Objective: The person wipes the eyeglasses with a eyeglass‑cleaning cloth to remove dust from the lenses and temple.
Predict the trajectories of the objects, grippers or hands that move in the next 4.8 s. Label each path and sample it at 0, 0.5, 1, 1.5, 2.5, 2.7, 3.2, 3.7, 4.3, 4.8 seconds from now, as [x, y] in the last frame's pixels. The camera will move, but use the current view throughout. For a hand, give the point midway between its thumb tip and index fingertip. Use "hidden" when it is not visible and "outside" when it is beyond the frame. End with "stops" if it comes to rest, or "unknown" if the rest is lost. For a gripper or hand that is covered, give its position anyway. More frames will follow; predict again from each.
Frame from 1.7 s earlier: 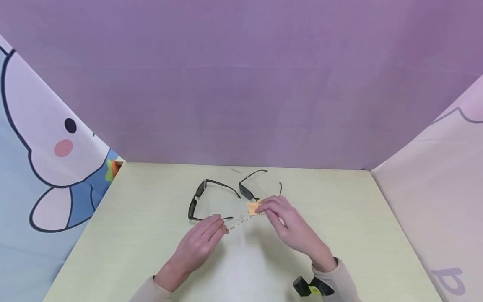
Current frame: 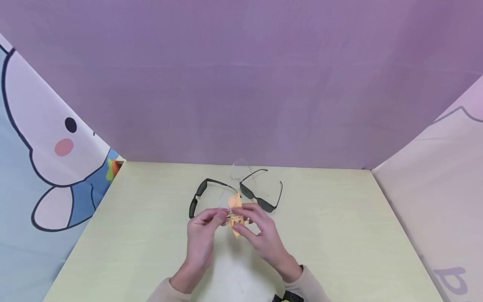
thin wire-frame clear eyeglasses: [234, 183] [230, 184] [225, 183] [221, 183] [233, 186] [233, 186] [221, 182] [219, 183] [232, 186] [225, 185]
orange cleaning cloth: [236, 216] [236, 214] [239, 216] [242, 216] [239, 217] [238, 218] [247, 216] [248, 214] [236, 220] [240, 221]
left hand: [225, 212] [226, 211] [222, 211] [217, 209] [226, 216] [227, 216] [214, 210] [213, 212] [226, 217] [221, 216]
right hand: [232, 219] [231, 220] [235, 221] [239, 222] [235, 222] [233, 223] [242, 221] [244, 221] [231, 224] [234, 225]

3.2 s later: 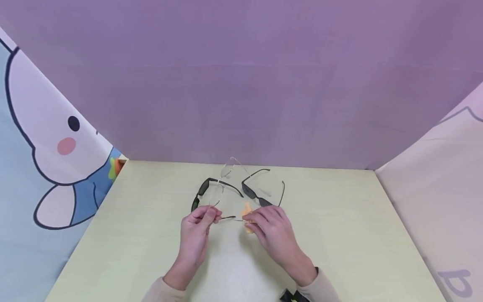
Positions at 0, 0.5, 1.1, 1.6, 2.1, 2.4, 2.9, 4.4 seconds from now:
thin wire-frame clear eyeglasses: [222, 182] [221, 183] [233, 186] [226, 186] [222, 186] [220, 186] [212, 186] [246, 209]
orange cleaning cloth: [248, 217] [250, 215] [238, 221] [241, 222] [246, 224] [251, 221] [266, 211] [254, 182]
left hand: [215, 210] [214, 212] [227, 217] [222, 217] [214, 217] [213, 217] [206, 215] [232, 241]
right hand: [243, 223] [245, 222] [232, 225] [235, 226] [241, 228] [245, 226] [260, 215] [253, 184]

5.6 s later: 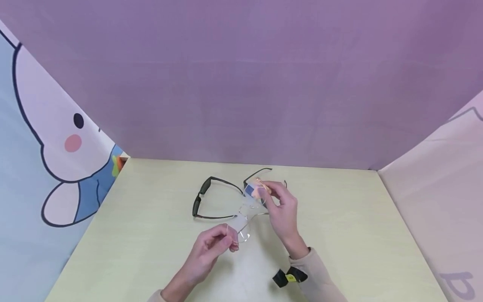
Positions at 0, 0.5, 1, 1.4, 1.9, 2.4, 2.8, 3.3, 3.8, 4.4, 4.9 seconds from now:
thin wire-frame clear eyeglasses: [247, 214] [248, 217] [249, 214] [248, 217] [246, 218] [246, 220] [248, 217] [251, 220] [248, 219] [235, 216] [198, 195]
orange cleaning cloth: [260, 189] [264, 195] [263, 192] [260, 187] [258, 201] [260, 205] [262, 199] [262, 194] [260, 208] [267, 212] [272, 220]
left hand: [232, 243] [232, 244] [237, 244] [233, 244] [229, 247] [228, 246] [233, 247] [232, 248] [229, 247] [216, 241] [184, 225]
right hand: [258, 188] [261, 193] [262, 189] [261, 188] [256, 199] [256, 201] [259, 196] [263, 193] [258, 205] [265, 211] [270, 219]

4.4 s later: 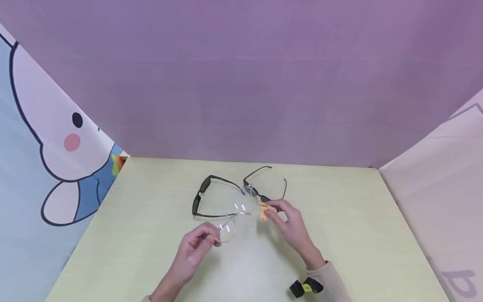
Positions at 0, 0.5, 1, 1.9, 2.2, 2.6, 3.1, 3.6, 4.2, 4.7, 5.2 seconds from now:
thin wire-frame clear eyeglasses: [234, 215] [198, 194] [180, 193] [180, 201] stops
orange cleaning cloth: [266, 211] [271, 219] [273, 222] [272, 224] [272, 225] [271, 225] [270, 226] [270, 228] [267, 228] [265, 229] [261, 217]
thick-framed black sunglasses: [200, 194] [200, 194] [200, 194] [200, 194] [200, 194] [200, 194] [200, 194] [200, 194] [205, 195] [222, 201] [233, 195]
left hand: [215, 240] [183, 224] [163, 215] [162, 216] [163, 215] [180, 217] [192, 214] [194, 214] [204, 219] [213, 224] [212, 213]
right hand: [264, 210] [269, 217] [271, 220] [270, 223] [269, 223] [269, 224] [268, 225] [268, 226] [265, 226] [262, 227] [259, 216]

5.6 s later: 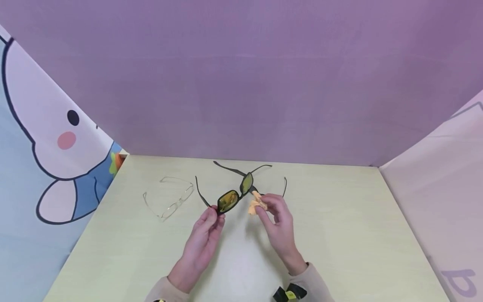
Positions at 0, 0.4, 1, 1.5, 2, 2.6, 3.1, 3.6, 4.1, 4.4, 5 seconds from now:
orange cleaning cloth: [257, 204] [248, 200] [240, 205] [242, 207] [246, 200] [240, 206] [254, 196] [241, 208] [247, 202] [241, 210] [241, 209]
thick-framed black sunglasses: [239, 192] [246, 190] [251, 190] [250, 191] [242, 185] [246, 191] [247, 192] [250, 196] stops
left hand: [214, 208] [223, 208] [228, 206] [228, 208] [222, 206] [227, 210] [225, 211] [228, 213] stops
right hand: [256, 206] [246, 200] [237, 206] [237, 210] [241, 202] [237, 207] [251, 194] [236, 211] [243, 203] [236, 214] [238, 213]

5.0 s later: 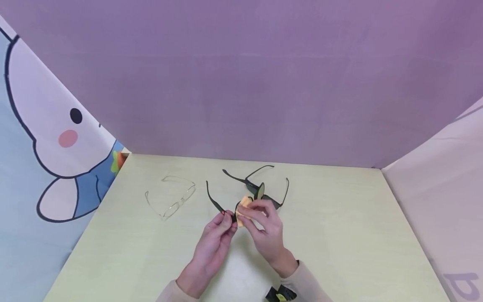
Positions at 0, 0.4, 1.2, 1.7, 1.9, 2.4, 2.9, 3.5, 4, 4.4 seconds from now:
orange cleaning cloth: [243, 210] [251, 207] [250, 207] [249, 207] [243, 210] [263, 199] [276, 196] [272, 197] [266, 205] [269, 203]
thick-framed black sunglasses: [253, 199] [251, 200] [250, 198] [252, 202] [251, 200] [255, 203] [261, 210] stops
left hand: [231, 214] [229, 216] [227, 216] [228, 219] [228, 219] [228, 221] [232, 226] stops
right hand: [239, 213] [247, 208] [246, 210] [245, 208] [239, 212] [259, 197] [271, 190] [268, 191] [264, 200] [267, 199]

